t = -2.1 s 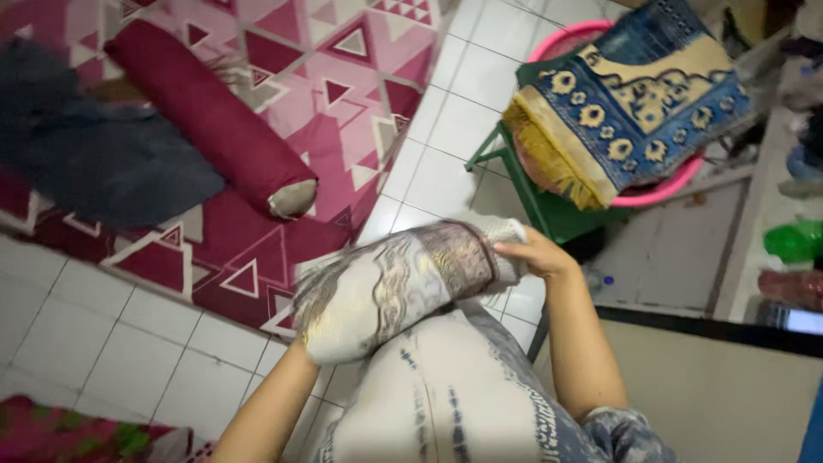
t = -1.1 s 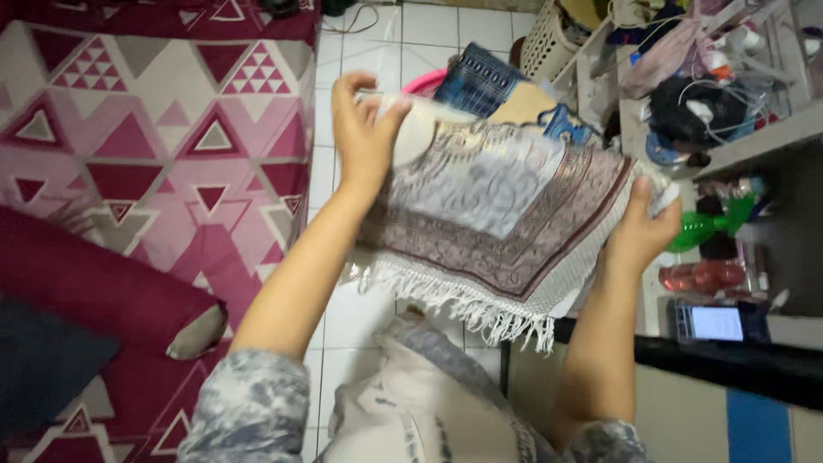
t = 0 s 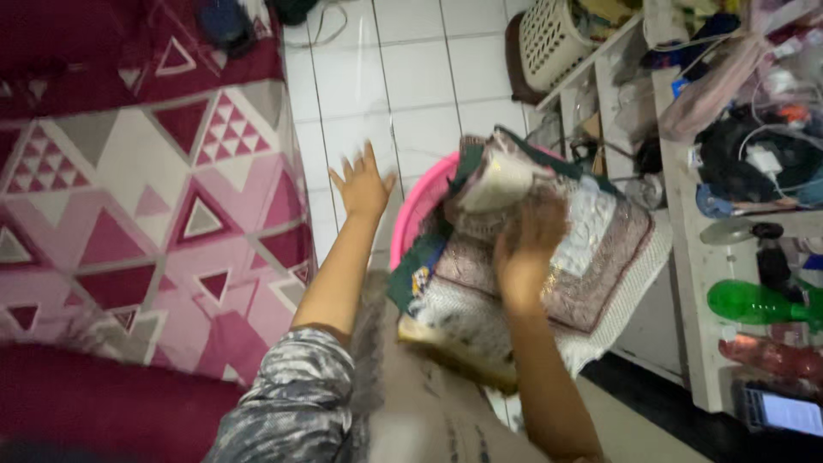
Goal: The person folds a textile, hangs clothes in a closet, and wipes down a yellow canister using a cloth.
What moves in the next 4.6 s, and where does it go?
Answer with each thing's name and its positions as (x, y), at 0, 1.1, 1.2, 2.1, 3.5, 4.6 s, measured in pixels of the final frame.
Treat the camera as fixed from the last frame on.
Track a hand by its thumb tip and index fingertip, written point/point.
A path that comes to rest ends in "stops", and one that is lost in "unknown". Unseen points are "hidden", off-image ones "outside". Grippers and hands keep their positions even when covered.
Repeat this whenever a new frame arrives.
white and brown fringed prayer mat: (547, 251) (560, 330) (560, 330) hidden hidden hidden
wire clothes hanger: (366, 109) outside outside outside outside outside
left hand: (391, 174)/(369, 144) outside outside outside outside outside
right hand: (506, 230)/(528, 201) outside outside outside outside outside

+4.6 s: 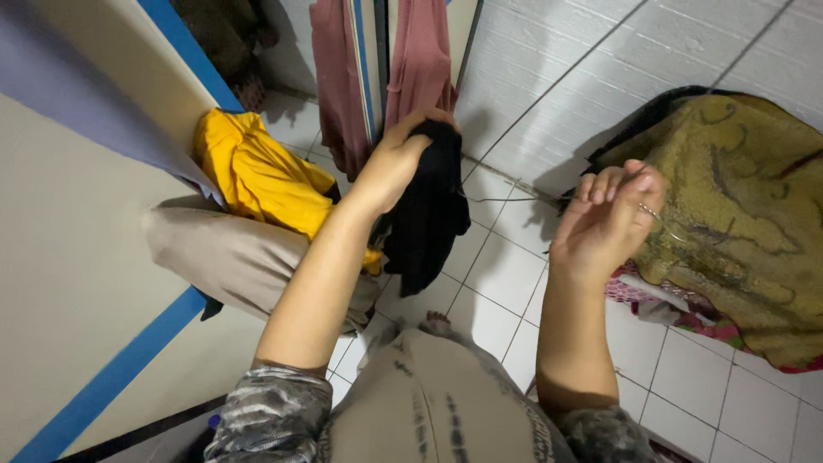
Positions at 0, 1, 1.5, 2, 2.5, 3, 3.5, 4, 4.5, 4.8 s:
wire clothes hanger: (579, 199) (514, 200) (513, 204) (510, 209) (469, 212) (461, 212) (455, 198) (352, 243) (311, 294) (381, 280)
black blouse: (428, 206) (388, 221) (380, 222) (391, 219) (394, 220) (406, 240) (429, 249) (381, 291) (322, 358) (380, 339)
mirrored wardrobe door: (264, 71) (264, 71) (264, 71) (264, 71) (264, 71) (264, 71) (264, 71) (264, 71) (284, 69) (455, 22)
yellow cloth: (264, 174) (264, 174) (264, 174) (264, 174) (264, 174) (264, 174) (264, 174) (264, 174) (300, 189) (450, 180)
left hand: (427, 142)/(451, 125) (366, 163)/(379, 138) (360, 167)/(370, 142) (366, 165)/(376, 142) (372, 166)/(385, 142) (369, 201)/(381, 169) (364, 220)/(355, 200) (276, 322)/(287, 320) (220, 392)/(235, 386) (287, 367)/(296, 360)
right hand: (648, 182)/(631, 178) (541, 192)/(540, 192) (545, 205)/(545, 204) (546, 213)/(542, 207) (486, 213)/(483, 210) (470, 211)/(469, 208) (468, 195)/(467, 192) (296, 154)/(284, 125) (276, 163)/(271, 131) (445, 152)/(434, 122)

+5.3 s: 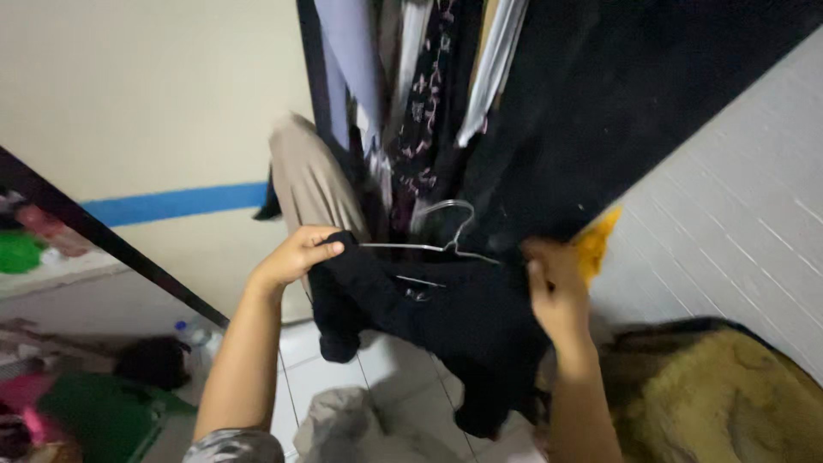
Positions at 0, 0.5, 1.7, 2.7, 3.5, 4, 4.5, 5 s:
wire clothes hanger: (444, 247) (524, 48) outside outside outside hidden hidden hidden
black blouse: (437, 322) (478, 182) outside outside outside outside outside outside
left hand: (340, 248)/(345, 253) (402, 32)/(395, 8) outside outside outside outside outside outside
right hand: (543, 255)/(549, 245) (595, 173)/(603, 158) outside outside outside outside outside outside

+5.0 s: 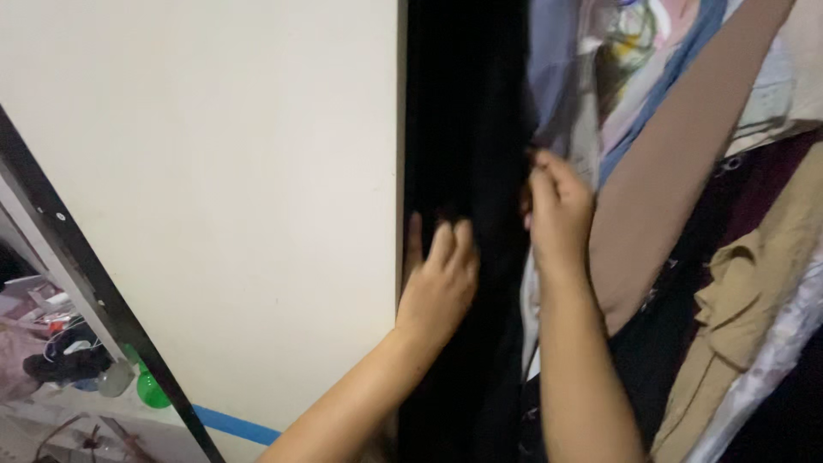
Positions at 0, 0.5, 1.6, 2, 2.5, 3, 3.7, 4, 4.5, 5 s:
black blouse: (482, 219) (444, 174) (445, 265) (481, 345) (460, 347) (469, 292) hidden hidden hidden hidden
mirrored wardrobe door: outside outside outside outside outside outside outside outside (573, 446) (594, 355)
left hand: (471, 270)/(467, 232) (478, 289)/(476, 267) (489, 366)/(499, 344) (444, 461)/(446, 439) outside outside/(466, 451) outside outside outside outside
right hand: (543, 169)/(534, 153) (503, 215)/(501, 200) (436, 395)/(459, 353) (496, 421)/(500, 392) (453, 439)/(477, 420) outside outside outside outside (431, 434)/(442, 431)

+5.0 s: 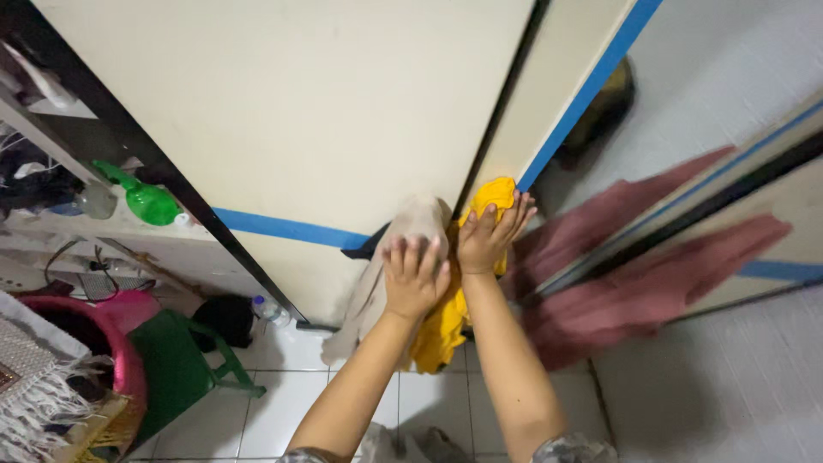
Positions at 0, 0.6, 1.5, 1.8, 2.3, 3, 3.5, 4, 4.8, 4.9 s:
white and brown fringed prayer mat: (36, 379) (36, 379) (36, 379) (36, 379) outside outside outside outside (313, 442) (422, 402)
pink laundry basket with clothes: (84, 367) (84, 367) (84, 367) (84, 367) (54, 451) outside outside (177, 453) (287, 417) (338, 399)
mirrored wardrobe door: (643, 129) (572, 164) hidden hidden hidden hidden hidden hidden hidden hidden
yellow cloth: (463, 277) (468, 259) hidden hidden hidden (92, 415) stops
left hand: (449, 269)/(444, 247) (445, 245)/(445, 213) outside outside outside outside outside outside outside/(390, 438) (472, 429)/(477, 395)
right hand: (475, 213)/(495, 206) (467, 225)/(506, 209) (224, 423)/(225, 419) (207, 366)/(211, 365) (222, 388)/(222, 391) (262, 461)/outside outside outside (510, 406)/(509, 398) (576, 372)/(573, 365)

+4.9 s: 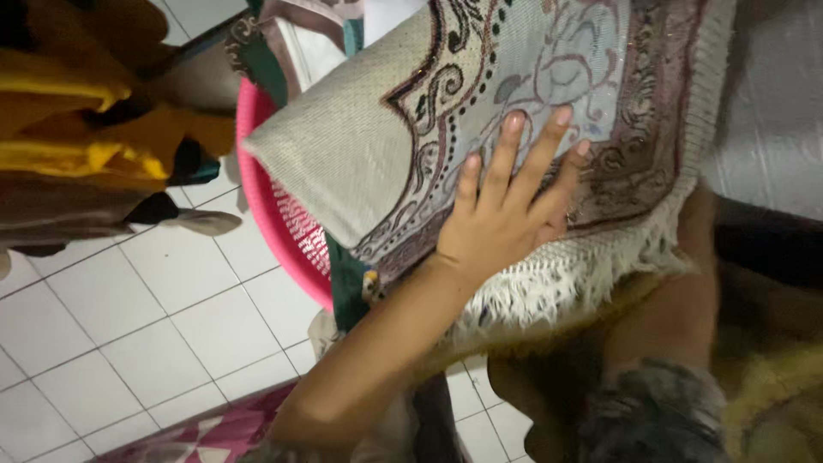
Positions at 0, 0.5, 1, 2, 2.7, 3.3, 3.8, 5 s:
white and brown fringed prayer mat: (502, 154) (822, 173) (654, 264) hidden hidden hidden hidden hidden
pink laundry basket with clothes: (347, 167) (624, 153) (624, 153) hidden hidden hidden hidden hidden
left hand: (545, 196)/(566, 149) (647, 257)/(683, 230) (347, 294)/(337, 269) outside outside outside outside outside
right hand: (684, 120)/(675, 113) (813, 188)/outside (350, 261)/(339, 244) outside outside outside outside outside

